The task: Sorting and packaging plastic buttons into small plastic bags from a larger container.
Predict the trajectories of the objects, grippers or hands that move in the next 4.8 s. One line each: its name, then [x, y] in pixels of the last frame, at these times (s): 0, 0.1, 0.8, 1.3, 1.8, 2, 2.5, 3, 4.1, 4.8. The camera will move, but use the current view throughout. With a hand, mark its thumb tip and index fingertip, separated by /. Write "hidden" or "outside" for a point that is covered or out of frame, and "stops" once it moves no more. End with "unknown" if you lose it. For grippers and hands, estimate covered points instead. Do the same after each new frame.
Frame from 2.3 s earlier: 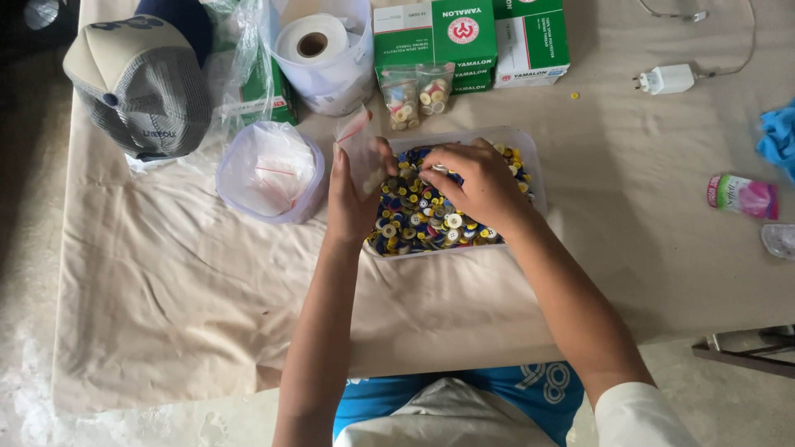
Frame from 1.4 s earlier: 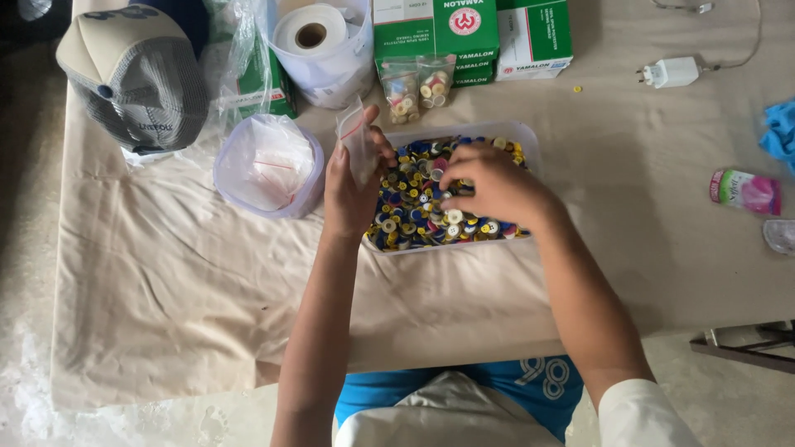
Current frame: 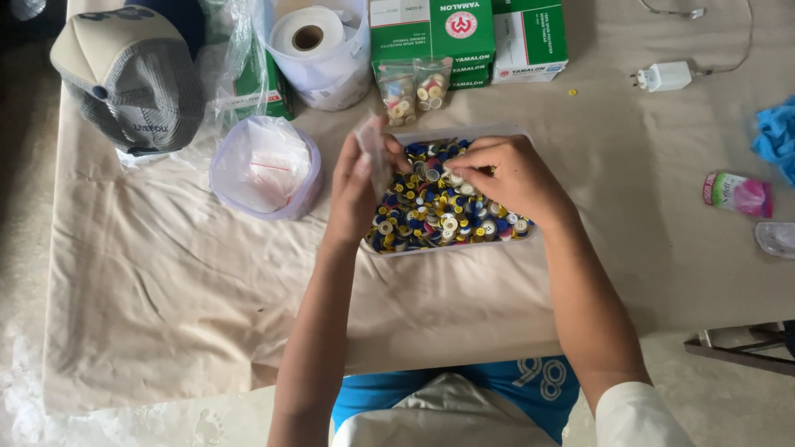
small clear zip bag with red stripe: [374, 151] [386, 154] [431, 166] [428, 164] [431, 156] [424, 153] [412, 154] [416, 143] [406, 152] [348, 128]
cream plastic button: [448, 170] [447, 163] [454, 147] hidden hidden hidden hidden hidden hidden hidden
left hand: [363, 161]/[381, 119] [387, 166]/[394, 127] [441, 185]/[441, 145] [427, 173]/[437, 154] [424, 172]/[431, 141] [426, 172]/[408, 176] [416, 162]/[410, 171] [426, 166]/[419, 171] [417, 163]/[415, 168] [363, 146]/[360, 152]
right hand: [455, 168]/[445, 164] [456, 158]/[443, 156] [459, 137]/[447, 126] [467, 133]/[456, 127] [427, 182]/[432, 179] [430, 178]/[437, 173] [428, 175]/[428, 166] [428, 176]/[428, 166] [429, 169]/[432, 165] [438, 174]/[427, 157]

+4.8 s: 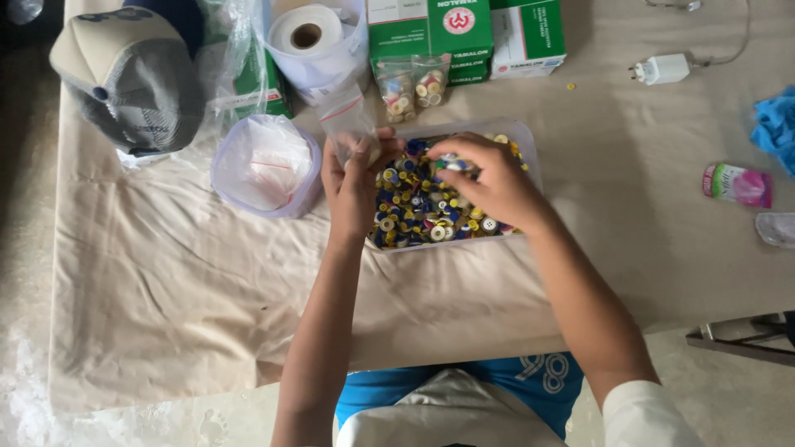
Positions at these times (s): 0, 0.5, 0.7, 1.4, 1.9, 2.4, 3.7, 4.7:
small clear zip bag with red stripe: [349, 125] [356, 130] [358, 128] [380, 134] [379, 144] [387, 149] [425, 165] [426, 165]
cream plastic button: hidden hidden hidden [451, 165] [452, 165] [456, 153] [441, 145] hidden
left hand: [363, 144]/[361, 150] [371, 143]/[365, 149] [371, 145]/[366, 148] [387, 149]/[386, 122] [373, 153]/[401, 121] [371, 152]/[404, 122] [416, 162]/[440, 148] [407, 160]/[443, 145]
right hand: [439, 171]/[428, 154] [464, 160]/[440, 149] [456, 159]/[443, 150] [458, 161]/[453, 154] [455, 162]/[450, 160] [467, 158]/[464, 152] [445, 141]/[440, 133] [419, 192]/[414, 172]

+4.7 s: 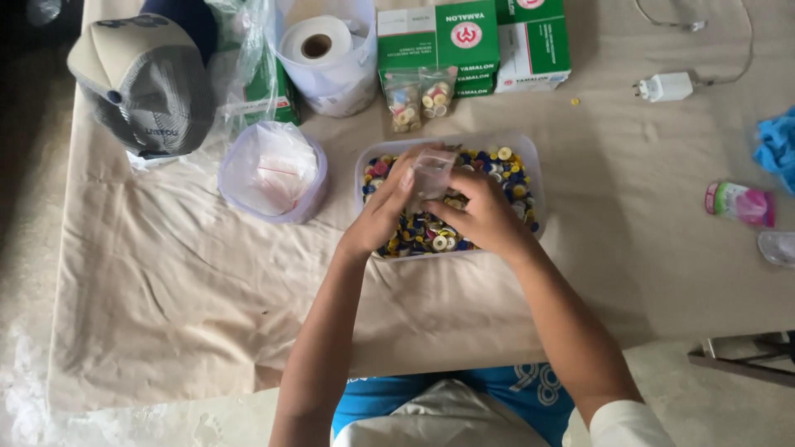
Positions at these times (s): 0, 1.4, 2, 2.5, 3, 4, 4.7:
small clear zip bag with red stripe: [430, 176] [431, 167] [437, 194] [439, 200] [449, 190] [441, 158] [448, 173]
left hand: [411, 171]/[446, 157] [451, 192]/[436, 190] [441, 195]/[429, 188] [447, 201]/[443, 188] [448, 202]/[448, 182] [441, 190]/[425, 199] [446, 194]/[428, 203]
right hand: [422, 202]/[417, 182] [444, 200]/[449, 193] [450, 197]/[446, 179] [459, 197]/[456, 179] [452, 193]/[452, 187] [455, 190]/[460, 182] [450, 200]/[451, 187]

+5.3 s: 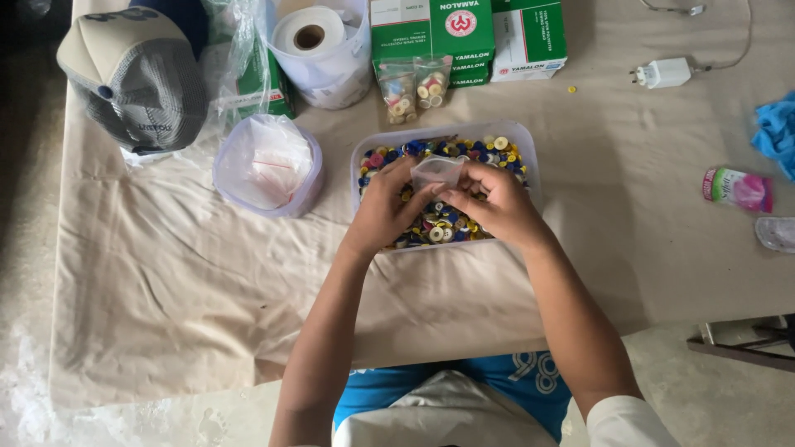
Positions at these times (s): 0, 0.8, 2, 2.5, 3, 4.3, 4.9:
small clear zip bag with red stripe: [436, 175] [433, 176] [424, 171] [418, 160] [407, 153] [380, 147] [383, 145]
left hand: [439, 187]/[428, 188] [447, 186]/[438, 184] [443, 189]/[435, 181] [437, 178]/[427, 170] [423, 169]/[420, 163] [406, 155]/[404, 160] [409, 156]/[405, 164]
right hand: [441, 192]/[443, 186] [432, 211]/[448, 206] [438, 197]/[444, 186] [448, 175]/[459, 159] [452, 193]/[437, 174] [458, 153]/[438, 138] [440, 187]/[429, 173]

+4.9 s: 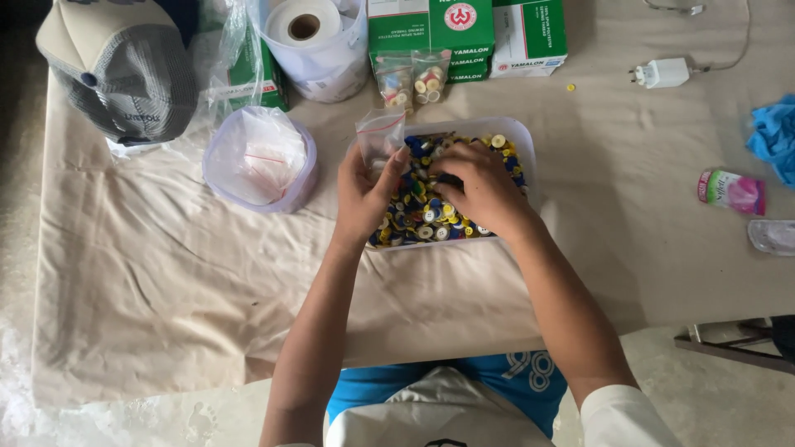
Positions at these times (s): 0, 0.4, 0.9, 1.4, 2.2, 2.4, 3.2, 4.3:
small clear zip bag with red stripe: [381, 139] [368, 135] [353, 146] [409, 162] [419, 172] [404, 177] [432, 159] [429, 143]
left hand: [407, 151]/[403, 159] [382, 142]/[395, 136] [330, 143]/[359, 105] [430, 182]/[416, 137] [446, 193]/[421, 159] [437, 185]/[404, 173] [434, 175]/[417, 173] [432, 169]/[418, 168]
right hand: [438, 183]/[427, 169] [455, 150]/[442, 137] [455, 152]/[455, 146] [460, 141]/[457, 136] [436, 160]/[439, 154] [450, 154]/[436, 158] [427, 179]/[428, 155] [444, 170]/[439, 158]

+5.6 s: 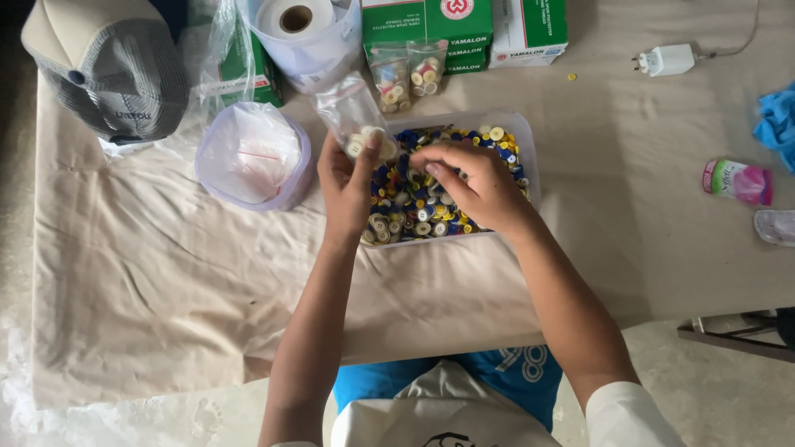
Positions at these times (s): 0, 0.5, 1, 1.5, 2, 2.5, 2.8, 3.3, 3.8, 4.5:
small clear zip bag with red stripe: [355, 118] [338, 123] [336, 121] [339, 123] [345, 124] [348, 125] [349, 129] [369, 132] [393, 142] [402, 154]
left hand: [374, 135]/[374, 133] [369, 135]/[364, 128] [368, 136]/[361, 129] [368, 137]/[364, 129] [372, 140]/[368, 136] [375, 141]/[373, 137] [374, 140]/[374, 132] [370, 149]/[376, 106] [406, 155]/[404, 127] [421, 162]/[411, 142]
right hand: [430, 163]/[409, 158] [429, 175]/[413, 168] [398, 226]/[378, 240] [438, 170]/[426, 161] [482, 144]/[458, 124] [439, 172]/[425, 171] [445, 154]/[434, 146] [454, 150]/[444, 138] [451, 152]/[440, 149] [469, 136]/[476, 122]

